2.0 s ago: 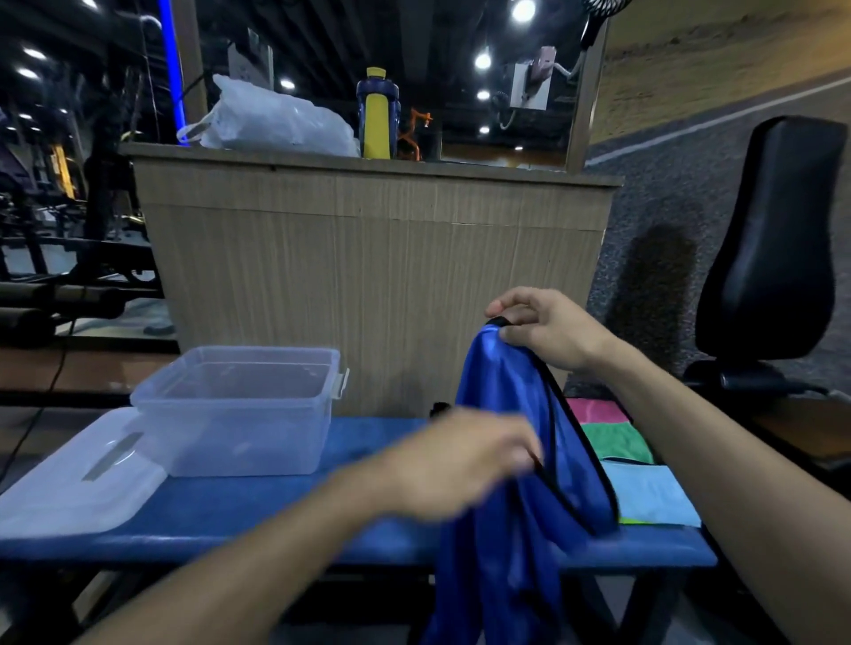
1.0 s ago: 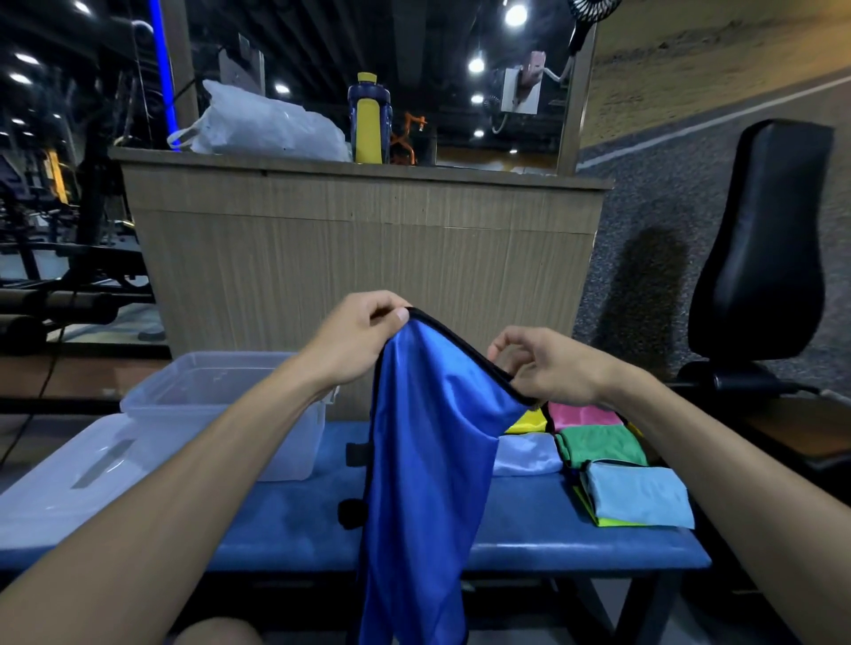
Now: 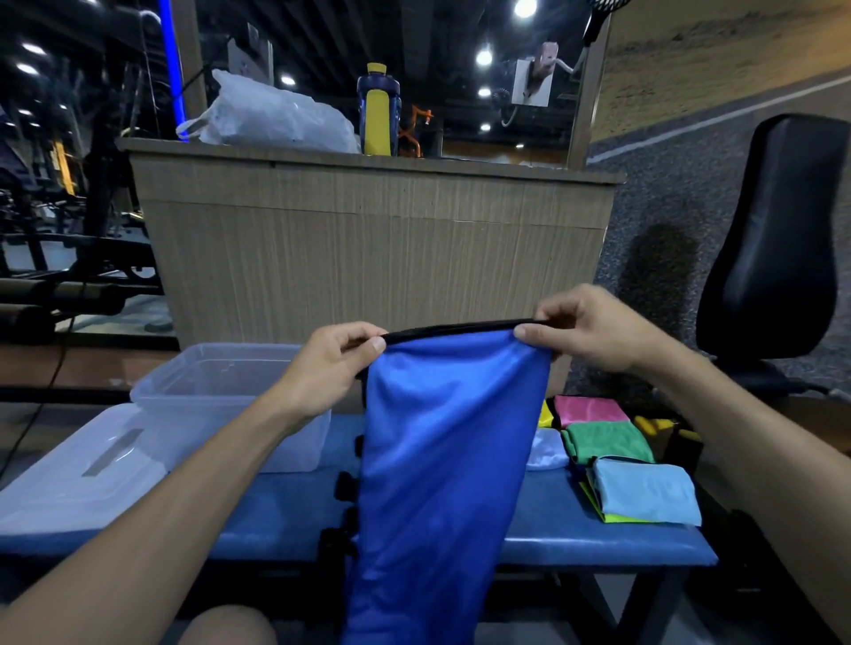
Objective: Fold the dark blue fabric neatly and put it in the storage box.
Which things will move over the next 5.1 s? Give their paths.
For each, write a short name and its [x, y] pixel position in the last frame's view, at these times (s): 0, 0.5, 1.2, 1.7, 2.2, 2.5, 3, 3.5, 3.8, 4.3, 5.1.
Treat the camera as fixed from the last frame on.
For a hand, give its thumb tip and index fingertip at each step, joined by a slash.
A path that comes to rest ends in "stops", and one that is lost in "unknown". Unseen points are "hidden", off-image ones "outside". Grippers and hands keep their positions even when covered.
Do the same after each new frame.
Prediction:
dark blue satin vest with black trim: [439, 485] [461, 497] [485, 487] [456, 479] [450, 479] [464, 479] [469, 494] [474, 493] [452, 504] [431, 507] [452, 500]
left hand: [380, 342]/[397, 348] [400, 357]/[409, 370] [413, 394]/[430, 413] [432, 396]/[430, 405] [380, 382]/[385, 378] [409, 426]/[434, 445] [481, 471]/[449, 424] [436, 414]/[399, 428] [402, 379]/[382, 397] [415, 399]/[400, 407] [410, 374]/[408, 380]
right hand: [514, 336]/[550, 350] [520, 358]/[550, 345] [515, 327]/[502, 318] [512, 320]/[501, 314] [521, 332]/[515, 318] [503, 322]/[504, 308] [495, 318]/[501, 308] [521, 325]/[528, 321] [519, 359]/[544, 348] [515, 370]/[550, 376] [526, 374]/[555, 375]

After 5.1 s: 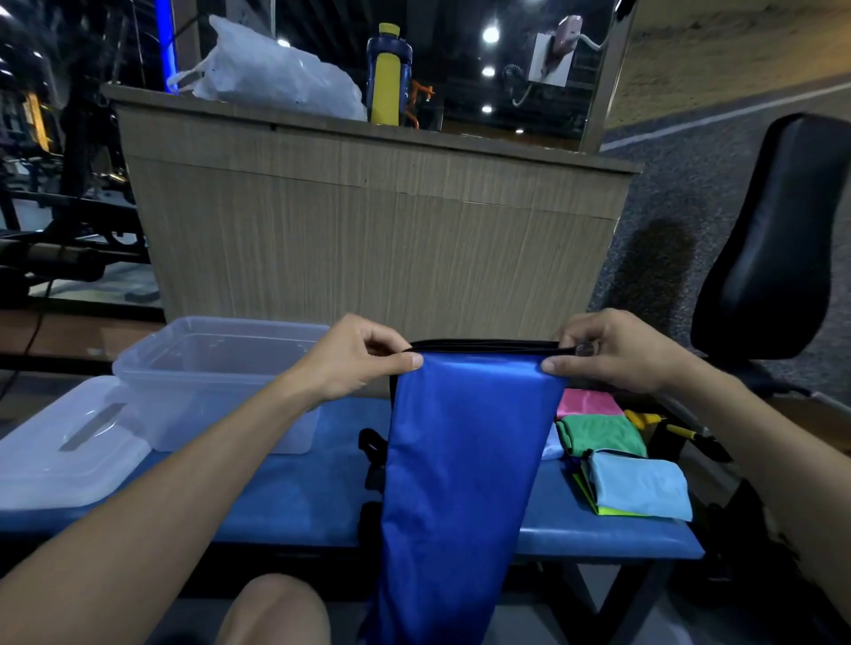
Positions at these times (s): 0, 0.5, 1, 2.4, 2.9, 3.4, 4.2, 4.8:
dark blue satin vest with black trim: [459, 492] [474, 471] [478, 470] [460, 472] [516, 456] [490, 481] [480, 448] [442, 445]
left hand: [420, 360]/[417, 366] [426, 348]/[432, 336] [423, 350]/[431, 326] [436, 311]/[432, 326] [474, 357]/[482, 348] [531, 276]/[552, 270] [523, 247]/[510, 256] [364, 266]/[352, 283]
right hand: [541, 365]/[571, 368] [561, 324]/[579, 337] [557, 317]/[579, 327] [578, 328]/[589, 339] [509, 268]/[509, 248] [570, 338]/[581, 341] [468, 495]/[501, 436] [512, 501]/[499, 478]

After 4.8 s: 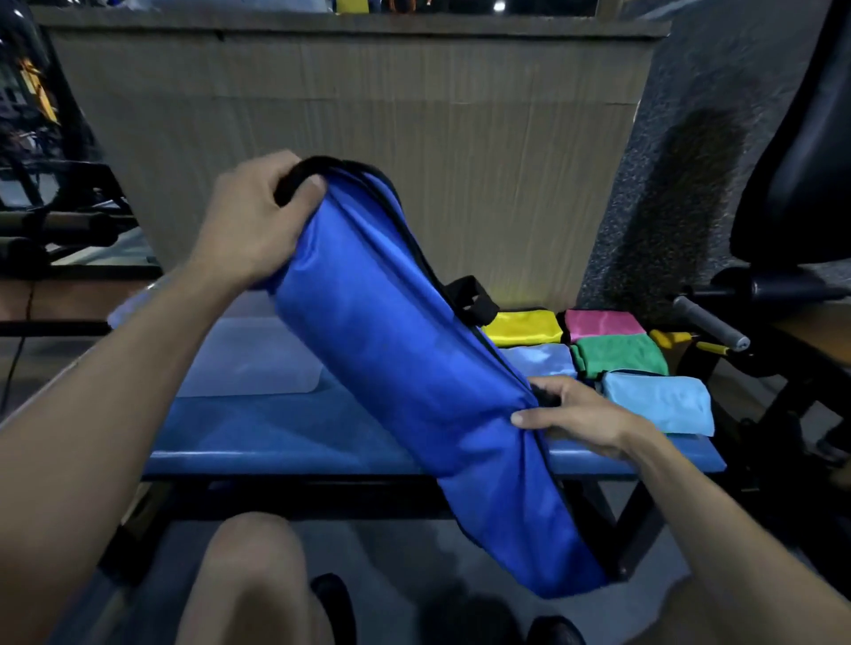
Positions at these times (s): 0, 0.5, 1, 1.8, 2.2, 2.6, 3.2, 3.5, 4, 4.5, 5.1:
dark blue satin vest with black trim: [425, 372] [440, 411] [449, 424] [420, 410] [415, 404] [412, 403] [416, 401] [419, 402] [416, 402] [421, 410] [419, 413]
left hand: [315, 179]/[304, 201] [317, 314]/[296, 308] [369, 378]/[378, 352] [546, 403]/[549, 404] [532, 378]/[533, 380] [545, 371]/[535, 390] [539, 376]/[553, 363] [554, 378]/[558, 370] [516, 388]/[533, 396] [515, 455]/[507, 427] [536, 482]/[537, 461]
right hand: [506, 424]/[496, 403] [482, 367]/[486, 337] [561, 374]/[562, 368] [569, 445]/[588, 442] [589, 391]/[574, 387] [584, 345]/[575, 379] [571, 361]/[569, 377] [568, 359]/[569, 376] [572, 358]/[574, 378] [565, 349]/[565, 372] [566, 366]/[577, 382]

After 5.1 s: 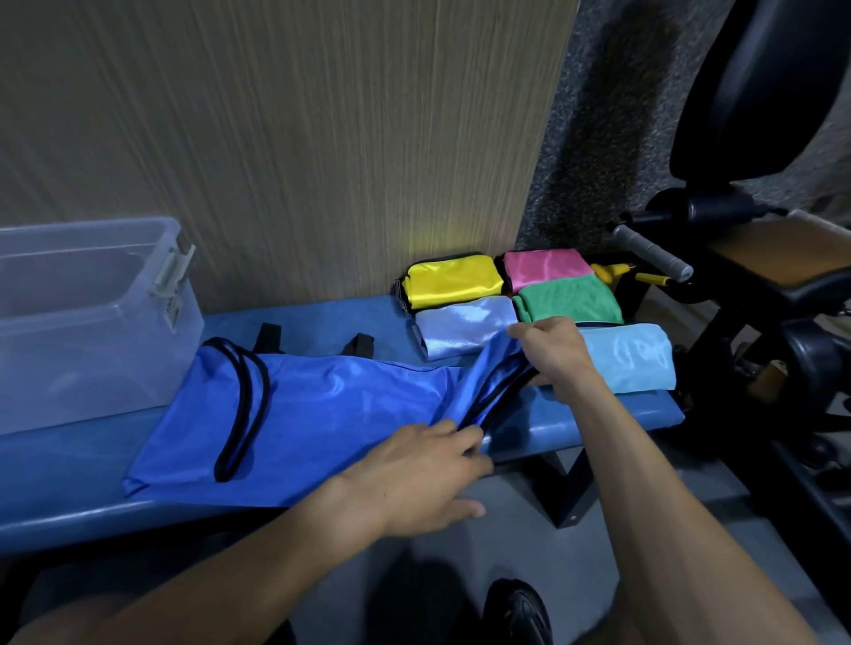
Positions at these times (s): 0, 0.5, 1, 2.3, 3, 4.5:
dark blue satin vest with black trim: [326, 419] [317, 414] [324, 411] [390, 417] [379, 424] [340, 428]
left hand: [487, 497]/[486, 462] [481, 366]/[496, 341] [534, 353]/[524, 360] [308, 410]/[294, 371] [381, 348]/[378, 352] [366, 346]/[397, 345]
right hand: [513, 328]/[528, 348] [501, 331]/[506, 349] [522, 340]/[514, 351] [524, 307]/[537, 290] [567, 297]/[574, 286] [421, 260]/[424, 250]

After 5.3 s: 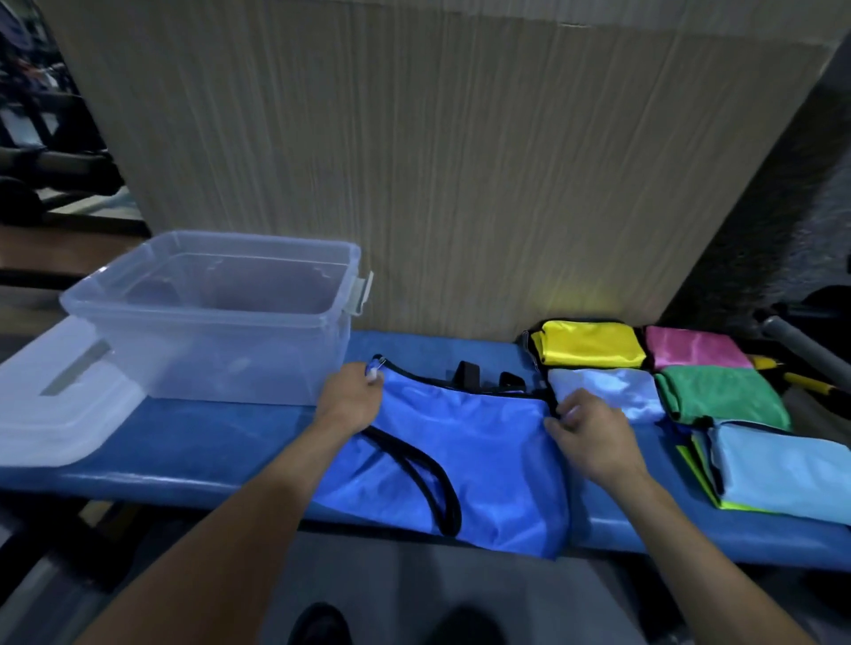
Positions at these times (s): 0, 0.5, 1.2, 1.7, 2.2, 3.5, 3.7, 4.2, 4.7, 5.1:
left hand: [372, 369]/[365, 393] [389, 410]/[361, 389] [385, 393]/[381, 399] [354, 395]/[359, 409] [358, 407]/[358, 388] [463, 467]/[453, 403] [459, 468]/[452, 403] [453, 464]/[448, 396] [493, 457]/[497, 406] [494, 461]/[497, 408]
right hand: [547, 421]/[562, 419] [514, 430]/[536, 448] [518, 433]/[530, 441] [519, 428]/[535, 446] [522, 407]/[547, 443] [569, 398]/[561, 389] [537, 403]/[507, 368] [545, 374]/[542, 371] [541, 393]/[563, 395] [524, 414]/[551, 436]

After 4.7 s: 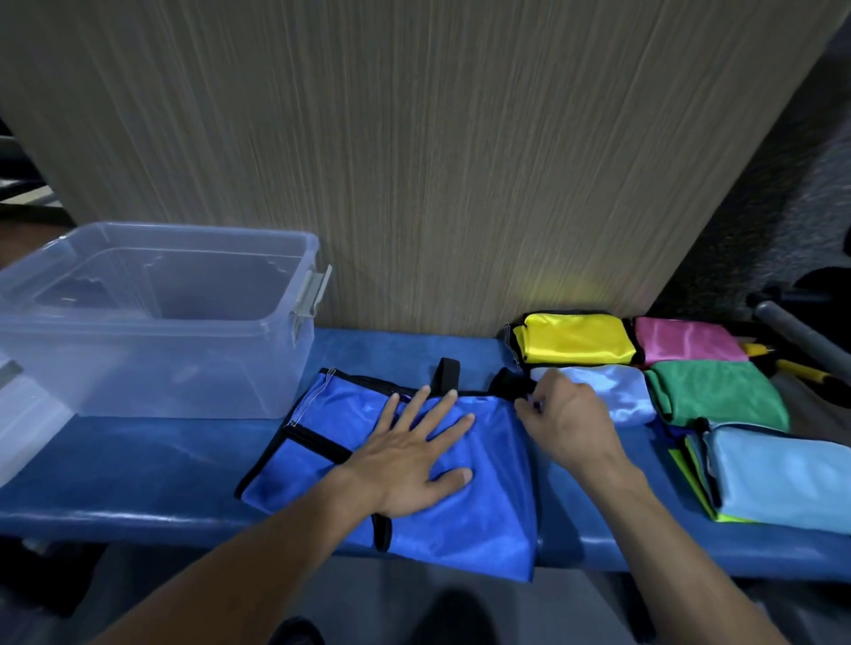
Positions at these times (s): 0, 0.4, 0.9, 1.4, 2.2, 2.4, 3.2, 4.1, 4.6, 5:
dark blue satin vest with black trim: [412, 472] [411, 470] [430, 479] [384, 473] [365, 455] [365, 455] [394, 428] [415, 423] stops
left hand: [469, 473]/[474, 413] [471, 477]/[475, 415] [478, 483]/[475, 418] [400, 367]/[419, 392] [334, 399]/[337, 371] [339, 407]/[330, 366] [337, 440]/[339, 439] [387, 366]/[371, 334] [429, 493]/[457, 446] [466, 475]/[451, 455]
right hand: [523, 397]/[546, 399] [504, 420]/[533, 446] [507, 441]/[512, 433] [406, 408]/[411, 383] [390, 565]/[379, 539] [400, 575]/[379, 546] [444, 424]/[442, 416] [475, 459]/[470, 441] [479, 481]/[485, 480] [495, 450]/[501, 463]

